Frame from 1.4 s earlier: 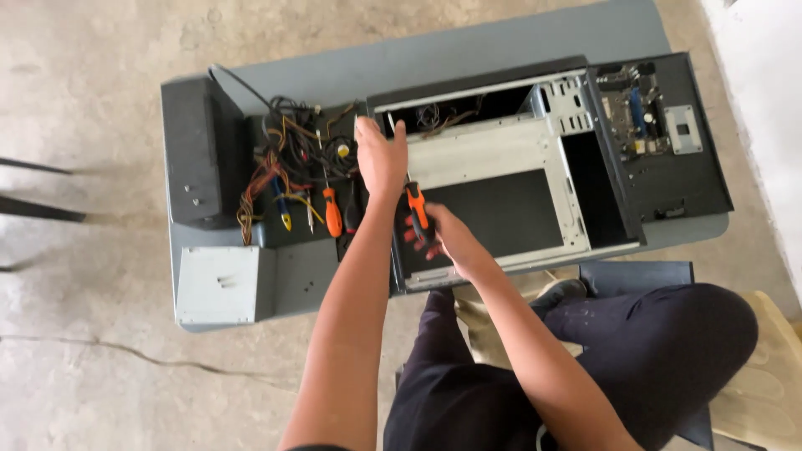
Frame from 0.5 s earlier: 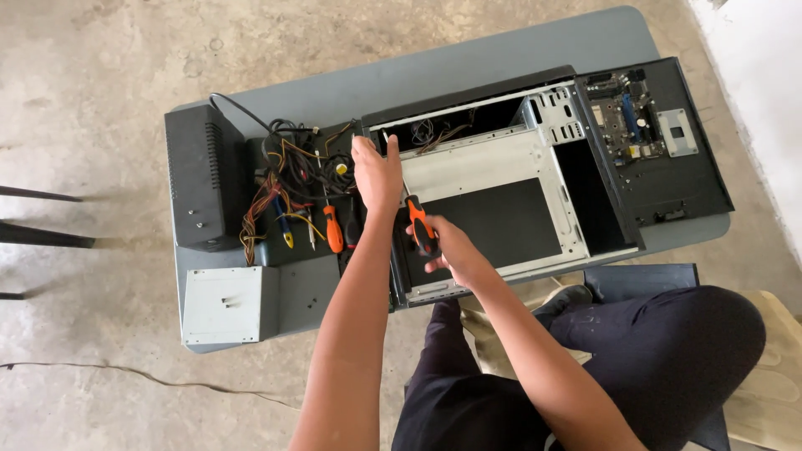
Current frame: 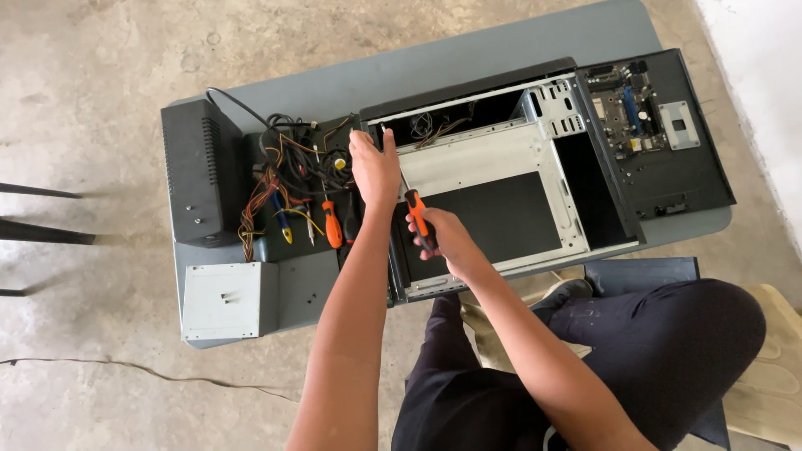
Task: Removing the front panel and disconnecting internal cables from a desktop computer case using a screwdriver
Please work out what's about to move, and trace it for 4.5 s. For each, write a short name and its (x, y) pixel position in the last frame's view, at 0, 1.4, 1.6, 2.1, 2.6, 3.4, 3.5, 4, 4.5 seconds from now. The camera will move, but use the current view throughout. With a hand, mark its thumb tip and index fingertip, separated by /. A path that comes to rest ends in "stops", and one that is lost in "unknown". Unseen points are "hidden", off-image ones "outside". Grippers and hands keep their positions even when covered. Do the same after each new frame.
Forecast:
long screwdriver with orange and black handle: (412, 200) (404, 202) (414, 199) (412, 200) (416, 204) (444, 221) (442, 237) (439, 333) (460, 327)
left hand: (390, 133)/(374, 146) (396, 139)/(374, 147) (395, 135)/(373, 147) (396, 135)/(374, 146) (398, 138)/(376, 146) (330, 135)/(357, 125) (325, 147)/(352, 156) (275, 263)/(290, 281) (301, 291)/(311, 292)
right hand: (418, 208)/(411, 219) (405, 226)/(408, 228) (407, 225)/(424, 222) (419, 217)/(409, 223) (425, 222)/(416, 227) (467, 245)/(449, 248) (467, 260)/(448, 265) (473, 353)/(458, 360) (490, 351)/(476, 354)

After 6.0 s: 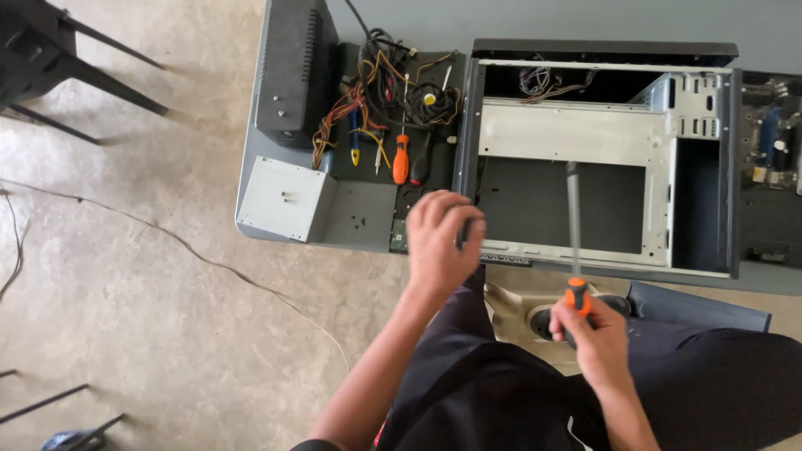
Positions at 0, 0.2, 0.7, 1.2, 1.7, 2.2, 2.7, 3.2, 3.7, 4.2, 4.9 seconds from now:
long screwdriver with orange and black handle: (576, 273) (710, 279) (766, 331) outside (795, 93) (749, 54) (747, 46) (736, 41) outside (796, 22) (719, 90)
open metal computer case: (597, 165) (602, 168) (602, 168) (602, 168) (593, 169) (583, 170) (591, 166) (588, 167) (602, 145) (602, 145) (614, 133)
black front panel with red trim: (604, 51) (604, 51) (604, 51) (604, 51) (606, 45) (596, 59) (607, 49) (598, 44) outside (630, 2) outside
multicolored front panel wires: (549, 85) (549, 85) (549, 85) (549, 85) (549, 85) (545, 93) (548, 85) (545, 77) (570, 38) (568, 38) (529, 55)
left hand: (479, 218)/(478, 215) (540, 216)/(536, 210) (571, 120)/(550, 91) (514, 30)/(488, 19) (487, 30)/(479, 35) (480, 39)/(474, 57) (502, 26)/(479, 48) (508, 16)/(496, 29) outside (514, 5)/outside outside
right hand: (558, 308)/(554, 326) (629, 298)/(618, 311) (728, 340)/(730, 370) outside (751, 112)/(755, 122) (735, 61)/(722, 62) (723, 63)/(742, 72) (715, 76)/(725, 40) (762, 36)/outside (749, 43)/(782, 15) (674, 119)/(688, 106)

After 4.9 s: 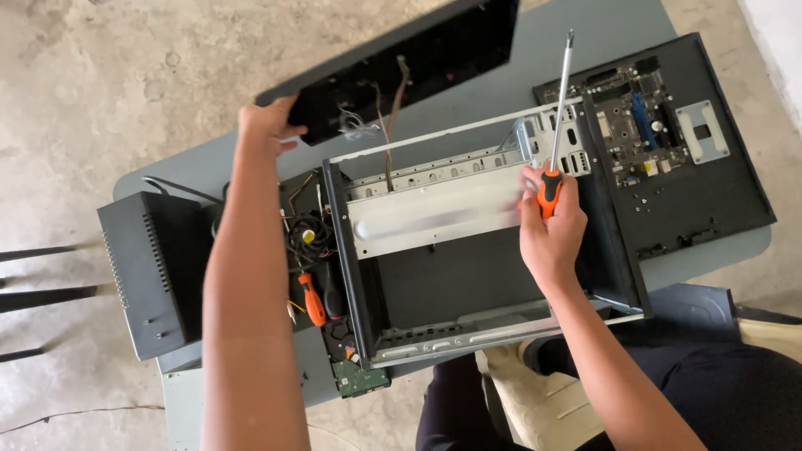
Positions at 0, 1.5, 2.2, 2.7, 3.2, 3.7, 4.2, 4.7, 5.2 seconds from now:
long screwdriver with orange and black handle: (555, 153) (403, 177) (486, 337) (525, 410) (801, 449) (772, 385) (716, 361) (678, 364) (675, 367)
open metal computer case: (476, 234) (449, 215) (509, 262) (524, 339) outside stops
black front panel with red trim: (395, 69) (357, 53) (204, 158) (477, 322) (457, 276) (522, 236) (487, 160) (481, 189) (473, 202)
multicolored front panel wires: (386, 132) (346, 128) (355, 221) (381, 355) (373, 346) (392, 429) (400, 336) (378, 325) (367, 367)
left hand: (294, 91)/(274, 102) (250, 69)/(233, 59) (121, 220)/(20, 211) outside/(108, 428) (169, 434)/(119, 448) (258, 394)/(186, 415) (382, 388)/(367, 321) (386, 369)/(374, 376) (354, 375)/(366, 407)
right hand: (528, 193)/(535, 177) (405, 236)/(439, 199) (439, 324)/(485, 328) (493, 411)/(510, 399) outside outside outside/(760, 316) (749, 332)/(716, 331) (741, 331)/(707, 334)

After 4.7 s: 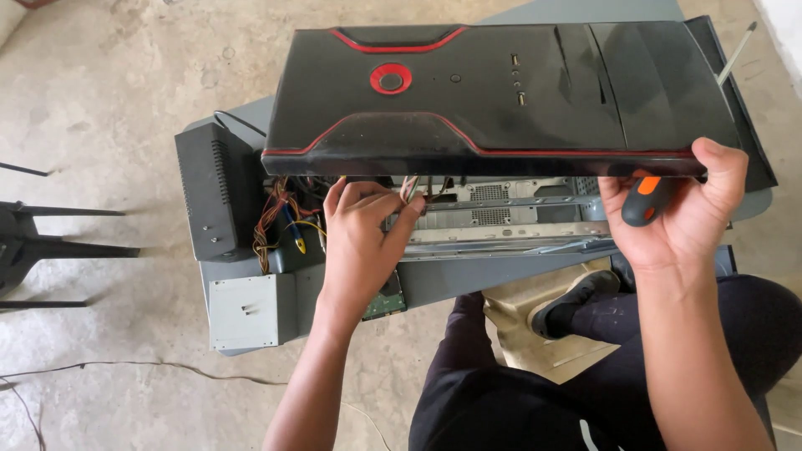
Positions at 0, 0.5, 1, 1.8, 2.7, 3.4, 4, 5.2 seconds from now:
black front panel with red trim: (501, 100) (496, 111) (514, 79) (514, 85) (523, 83) (527, 94) (540, 93) (532, 88)
multicolored front panel wires: (411, 190) (402, 213) (409, 167) (380, 167) (397, 164) (396, 173) (409, 129) (408, 147)
left hand: (418, 203)/(406, 219) (396, 188)/(400, 226) (436, 215)/(422, 214) (403, 172)/(410, 202) (426, 212)/(421, 215) (411, 212)/(412, 213) (410, 190)/(442, 180) (396, 213)/(413, 227)
right hand: (698, 141)/(679, 158) (693, 142)/(672, 162) (712, 136)/(684, 146) (713, 138)/(679, 144) (708, 140)/(671, 138) (711, 141)/(679, 142) (704, 140)/(674, 136) (698, 140)/(672, 127)

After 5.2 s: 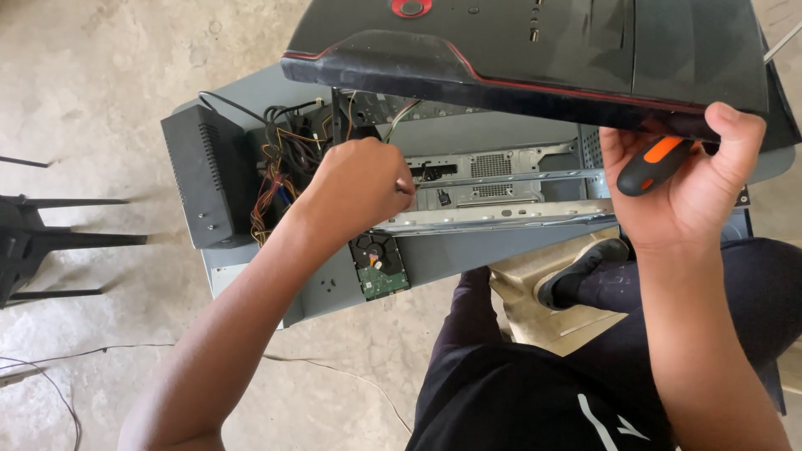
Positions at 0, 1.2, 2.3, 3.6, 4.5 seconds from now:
black front panel with red trim: (526, 53) (533, 48) (535, 66) (532, 74) (537, 76)
multicolored front panel wires: (396, 125) (394, 119) (397, 106) (407, 187) (381, 124)
left hand: (387, 197)/(405, 209) (385, 196)/(378, 189) (447, 166)/(410, 170) (422, 167)/(415, 152) (387, 202)/(387, 207)

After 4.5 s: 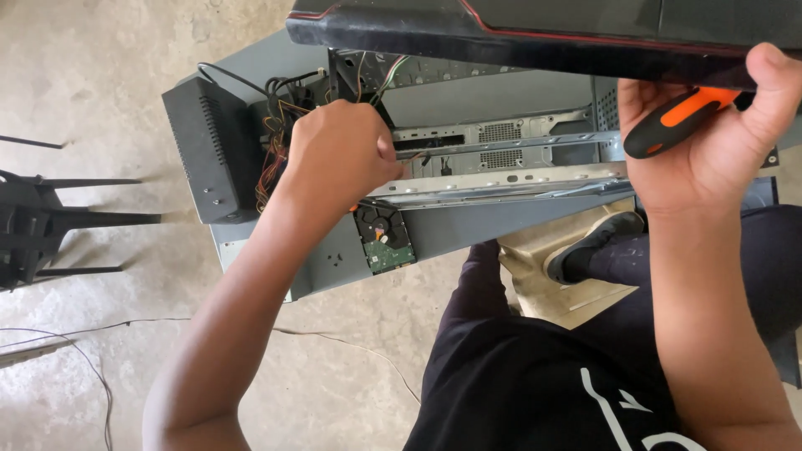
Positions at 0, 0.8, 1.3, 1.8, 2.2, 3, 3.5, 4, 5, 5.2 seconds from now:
black front panel with red trim: (549, 25) (543, 30) (542, 32) (550, 29) (558, 8) (542, 17) (545, 15) (553, 16) outside outside
multicolored front panel wires: (382, 88) (388, 91) (386, 89) (422, 145) (395, 78) (388, 81) (384, 87) (391, 81) (397, 108) (392, 104)
left hand: (390, 170)/(390, 176) (399, 160)/(376, 175) (407, 160)/(402, 162) (435, 113)/(420, 130) (455, 144)/(429, 138) (458, 88)/(477, 86) (380, 143)/(389, 146) (404, 148)/(385, 135) (392, 147)/(412, 116) (389, 150)/(373, 101)
right hand: (755, 52)/(710, 19) (754, 52)/(708, 27) (758, 54)/(710, 27) (758, 57)/(716, 22) (760, 53)/(716, 21) (753, 49)/(701, 27) (762, 49)/(716, 19) (767, 51)/(717, 17) (763, 49)/(724, 19) (764, 47)/(726, 12)

